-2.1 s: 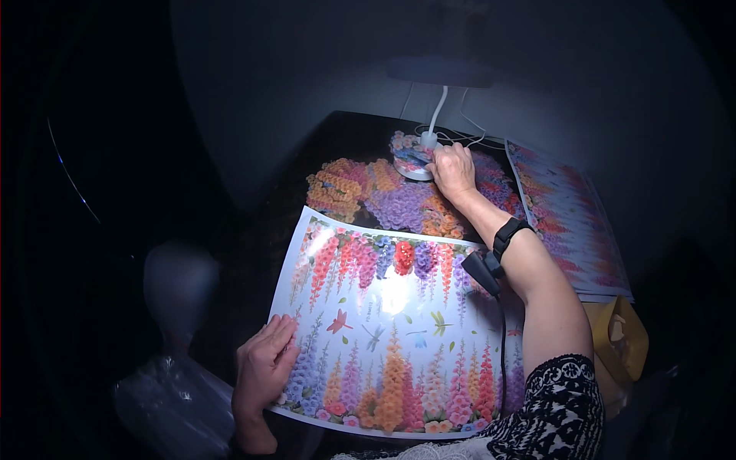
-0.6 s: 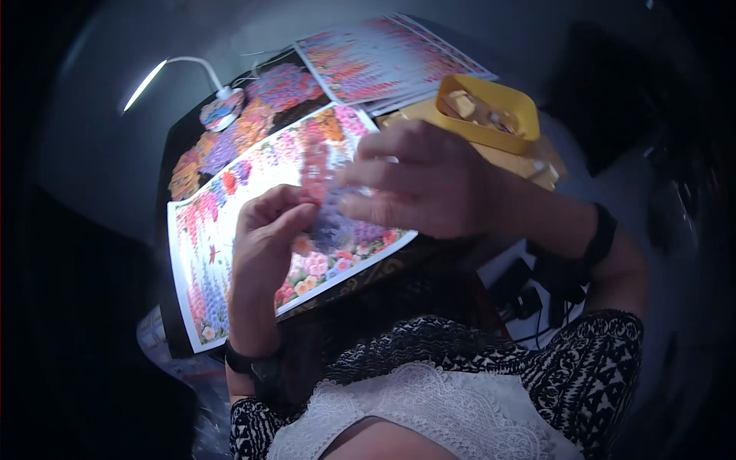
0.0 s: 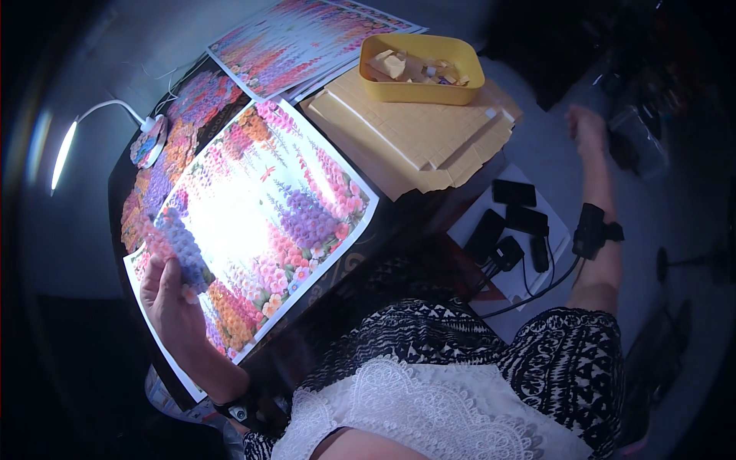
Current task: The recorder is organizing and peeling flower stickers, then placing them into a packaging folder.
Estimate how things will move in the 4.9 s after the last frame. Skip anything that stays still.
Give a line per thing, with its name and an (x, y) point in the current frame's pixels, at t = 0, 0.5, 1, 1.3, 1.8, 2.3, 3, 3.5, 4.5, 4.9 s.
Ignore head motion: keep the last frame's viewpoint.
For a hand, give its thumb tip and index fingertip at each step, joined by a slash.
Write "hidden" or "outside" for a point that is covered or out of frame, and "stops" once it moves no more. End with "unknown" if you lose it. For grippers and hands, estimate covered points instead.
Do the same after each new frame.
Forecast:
pink and blue flower cutout sticker: (176, 247) (157, 262) (149, 269) (155, 247) (142, 245) (144, 232) (169, 219) (173, 217) (171, 221) (169, 225)
left hand: (169, 265)/(168, 254) (155, 273)/(156, 271) (143, 286)/(147, 286) (145, 268)/(150, 267) (140, 256)/(144, 257) (141, 245)/(147, 243) (160, 229)/(169, 229) (163, 228)/(172, 230) (161, 233)/(168, 237) (158, 239)/(161, 244)
right hand: (573, 108)/(568, 110) (506, 195)/(509, 187) (499, 194)/(500, 182) (504, 193)/(504, 183) (489, 194)/(494, 183) (477, 178)/(483, 168) (473, 174)/(481, 161) (474, 174)/(483, 160) (507, 176)/(525, 172) (583, 77)/(586, 71)

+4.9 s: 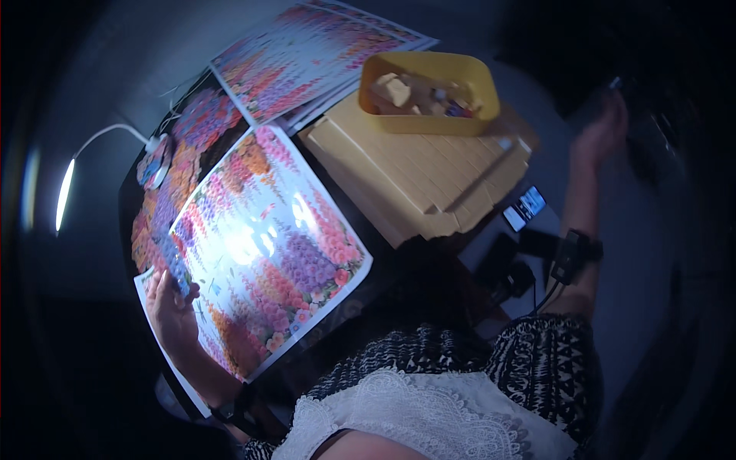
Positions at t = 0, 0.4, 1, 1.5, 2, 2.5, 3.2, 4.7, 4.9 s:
pink and blue flower cutout sticker: (170, 262) (176, 283) (164, 286) (176, 251) (206, 249) (221, 234) (228, 243) (200, 248) (206, 242)
left hand: (161, 276)/(164, 281) (171, 293)/(177, 289) (160, 296)/(164, 301) (171, 265)/(178, 261) (198, 261)/(204, 263) (208, 243)/(215, 251) (209, 253)/(217, 258) (196, 256)/(197, 262) (201, 254)/(200, 259)
right hand: (609, 100)/(611, 92) (221, 208)/(225, 205) (243, 328)/(223, 295) (220, 249)/(224, 234) (220, 238)/(230, 247) (226, 216)/(239, 228) (228, 213)/(245, 228) (220, 216)/(230, 232) (209, 190)/(217, 211)

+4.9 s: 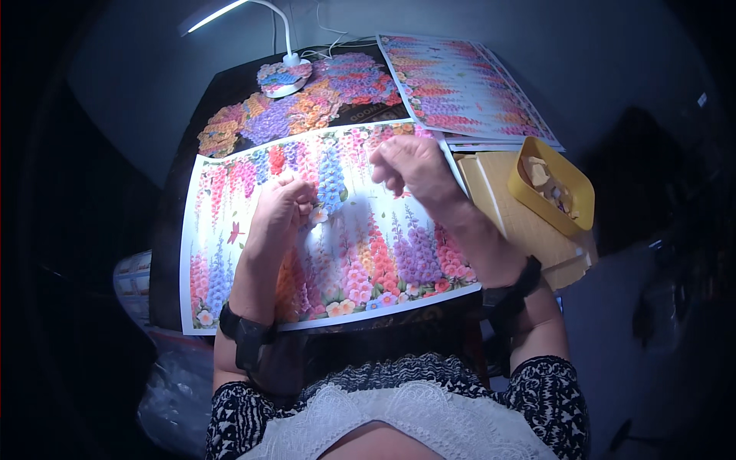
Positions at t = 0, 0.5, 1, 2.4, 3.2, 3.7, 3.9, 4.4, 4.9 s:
pink and blue flower cutout sticker: (323, 179) (314, 184) (306, 184) (304, 183) (302, 183) (296, 184) (296, 181) (294, 180) (289, 180)
left hand: (310, 185)/(305, 189) (302, 187)/(298, 191) (293, 186)/(288, 190) (291, 185)/(288, 188) (287, 186)/(285, 189) (282, 183)/(281, 186) (282, 182)/(284, 183) (278, 184)/(285, 184) (273, 184)/(277, 184)
right hand: (385, 144)/(375, 164) (563, 167)/(553, 180) (572, 191)/(569, 188) (590, 214)/(588, 230) (585, 207)/(580, 219) (595, 251)/(592, 251) (597, 258)/(595, 258) (589, 263)/(591, 262) (583, 263)/(587, 265)

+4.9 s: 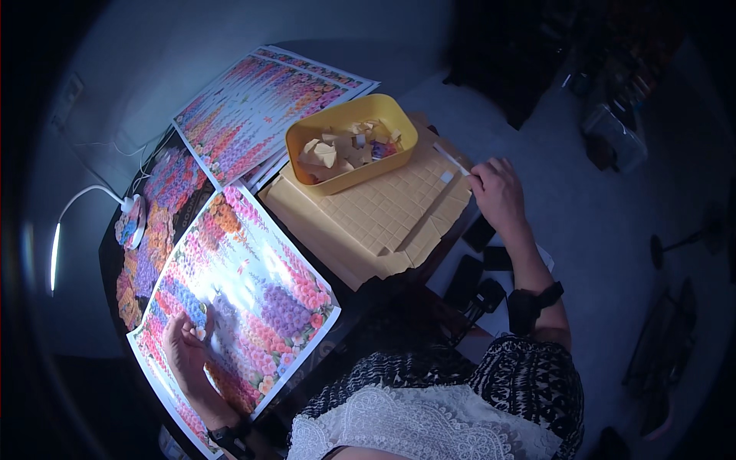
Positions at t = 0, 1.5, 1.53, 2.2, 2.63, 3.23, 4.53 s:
pink and blue flower cutout sticker: (184, 305) (190, 303) (195, 299) (194, 294) (189, 303) (199, 329) (215, 346)
small foam adhesive square: hidden (455, 148) (449, 147) (185, 271) (204, 256) (204, 269) (204, 303)
left hand: (177, 317)/(180, 314) (185, 311)/(185, 313) (189, 306)/(188, 307) (192, 303)/(192, 303) (186, 316)/(193, 303) (195, 337)/(200, 320) (212, 346)/(207, 330)
right hand: (472, 177)/(478, 176) (465, 147)/(458, 146) (459, 144)/(453, 142) (187, 264)/(184, 263) (206, 246)/(202, 249) (210, 262)/(202, 259) (219, 303)/(204, 296)

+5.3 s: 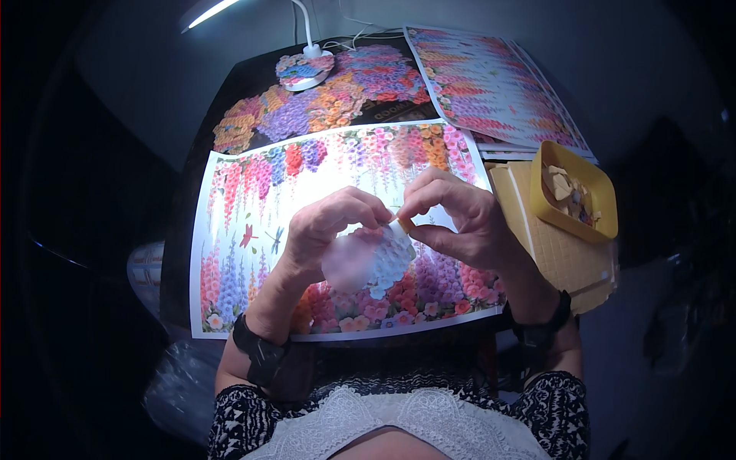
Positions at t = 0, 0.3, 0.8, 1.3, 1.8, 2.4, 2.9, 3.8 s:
pink and blue flower cutout sticker: (370, 259) (378, 258) (378, 260) (378, 265) (376, 265) (382, 248) (386, 247) (387, 245)
small foam adhesive square: (404, 224) (406, 220) (400, 236) (398, 242) (392, 243) (391, 228) (394, 224) (395, 223)
right hand: (412, 234)/(405, 222) (417, 229)/(409, 215) (409, 243)/(404, 234) (407, 249)/(404, 242) (402, 252)/(394, 240) (410, 237)/(403, 233) (405, 238)/(413, 224) (407, 229)/(413, 225)

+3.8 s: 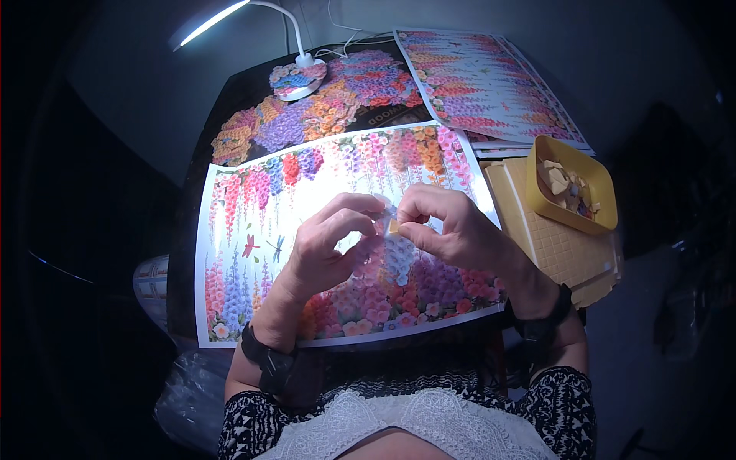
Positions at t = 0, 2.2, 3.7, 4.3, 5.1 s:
pink and blue flower cutout sticker: (385, 248) (367, 199) (487, 207) (359, 237) (220, 281)
left hand: (380, 237)/(370, 231) (356, 207)/(354, 214) (204, 271)/(217, 268) (226, 300)/(231, 279) (225, 312)/(230, 318)
right hand: (404, 232)/(410, 228) (419, 216)/(422, 232) (496, 231)/(489, 237) (386, 267)/(377, 273) (241, 297)/(246, 303)

